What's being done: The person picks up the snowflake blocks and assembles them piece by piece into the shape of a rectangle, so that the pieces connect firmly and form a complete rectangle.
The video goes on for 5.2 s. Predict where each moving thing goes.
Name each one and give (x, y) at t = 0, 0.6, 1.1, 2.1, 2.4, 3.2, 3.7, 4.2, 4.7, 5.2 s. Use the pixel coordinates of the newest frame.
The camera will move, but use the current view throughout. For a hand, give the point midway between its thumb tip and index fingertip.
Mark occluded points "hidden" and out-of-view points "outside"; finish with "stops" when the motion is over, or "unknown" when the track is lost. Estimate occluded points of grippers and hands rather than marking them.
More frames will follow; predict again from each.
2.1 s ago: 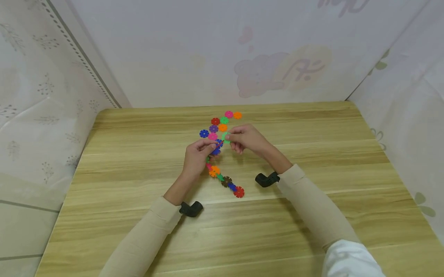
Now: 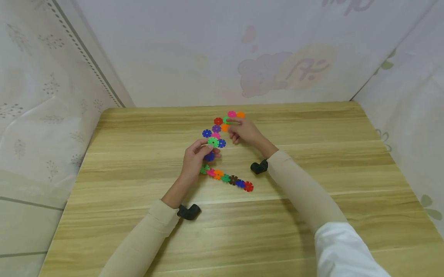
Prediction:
multicolored snowflake block chain: hidden (217, 175) (216, 176) (223, 171) stops
orange snowflake block: (241, 115) (241, 115) (240, 115) (247, 122) (248, 123) (235, 139) (227, 147) (226, 148) (223, 148) (221, 147)

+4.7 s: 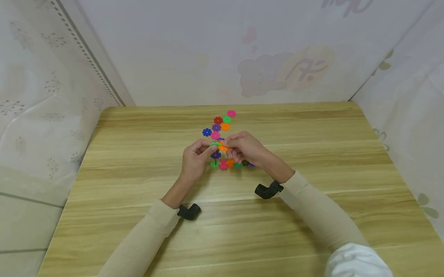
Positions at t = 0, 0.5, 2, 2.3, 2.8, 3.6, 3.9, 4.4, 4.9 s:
light green snowflake block: (215, 144) (212, 144) (211, 146) (212, 145) (211, 143) (214, 143) (215, 145) (213, 144) (206, 149)
blue snowflake block: (221, 139) (221, 139) (225, 140) (229, 139) (231, 141) (231, 144) (230, 144) (228, 143) (223, 146)
right hand: (219, 147) (224, 132) (222, 143) (225, 145) (227, 145) (229, 149) (228, 150) (226, 150) (222, 152)

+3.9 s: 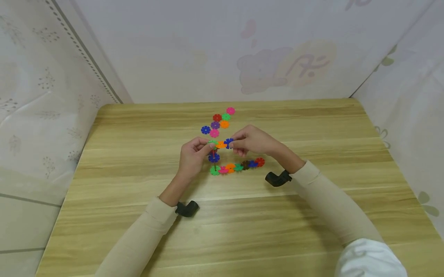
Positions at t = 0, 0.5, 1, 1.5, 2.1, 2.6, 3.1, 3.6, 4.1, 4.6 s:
light green snowflake block: (214, 143) (211, 143) (205, 148) (204, 147) (205, 148) stops
pink snowflake block: (231, 111) (231, 111) (231, 111) (231, 111) (231, 111) (229, 110) (229, 111) (236, 112) (240, 117) (242, 127)
left hand: (208, 145) (207, 142) (214, 144) stops
right hand: (227, 148) (225, 148) (221, 150) (226, 128) (227, 113) (225, 108) (225, 109) (230, 117) (235, 120) (238, 128)

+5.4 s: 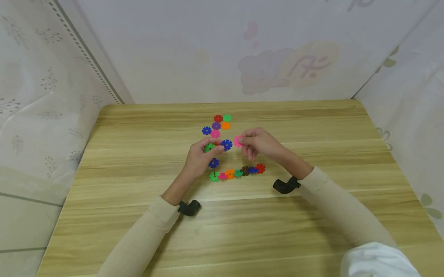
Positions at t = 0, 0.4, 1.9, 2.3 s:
right hand: (233, 143) (232, 145) (231, 140) (231, 128)

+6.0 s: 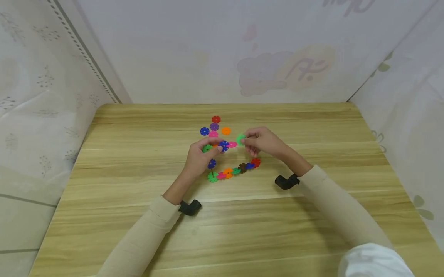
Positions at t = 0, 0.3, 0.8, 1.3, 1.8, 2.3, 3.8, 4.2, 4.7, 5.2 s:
light green snowflake block: (207, 148) (207, 148) (206, 147) (207, 147) (206, 148) (207, 148) hidden hidden (199, 168) (198, 171)
blue snowflake block: (223, 145) (224, 146) (223, 145) (223, 145) (223, 147) (223, 148) (215, 156) (210, 157) stops
pink snowflake block: (232, 144) (233, 145) (232, 144) (232, 143) (231, 146) (230, 147) (221, 151) (216, 151) (214, 152) (213, 153)
light green snowflake block: (241, 140) (242, 141) (241, 142) (240, 140) (239, 142) (237, 143) (228, 146) (222, 146) (220, 146) (218, 146)
left hand: (218, 145) (218, 144) (217, 144) (218, 144) (217, 145) (216, 145) (212, 150) (207, 151) stops
right hand: (237, 143) (238, 145) (238, 145) (236, 144) (235, 146) (234, 148) (226, 136) (221, 129) (219, 130) (223, 133)

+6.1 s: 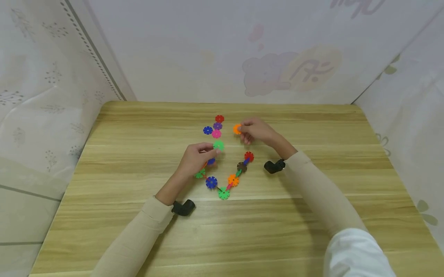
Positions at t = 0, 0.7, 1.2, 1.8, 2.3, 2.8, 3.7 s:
orange snowflake block: (238, 129) (232, 135) (228, 137) (227, 139) stops
right hand: (235, 132) (226, 133) (222, 134) (220, 136) (220, 139) (221, 140) (226, 130)

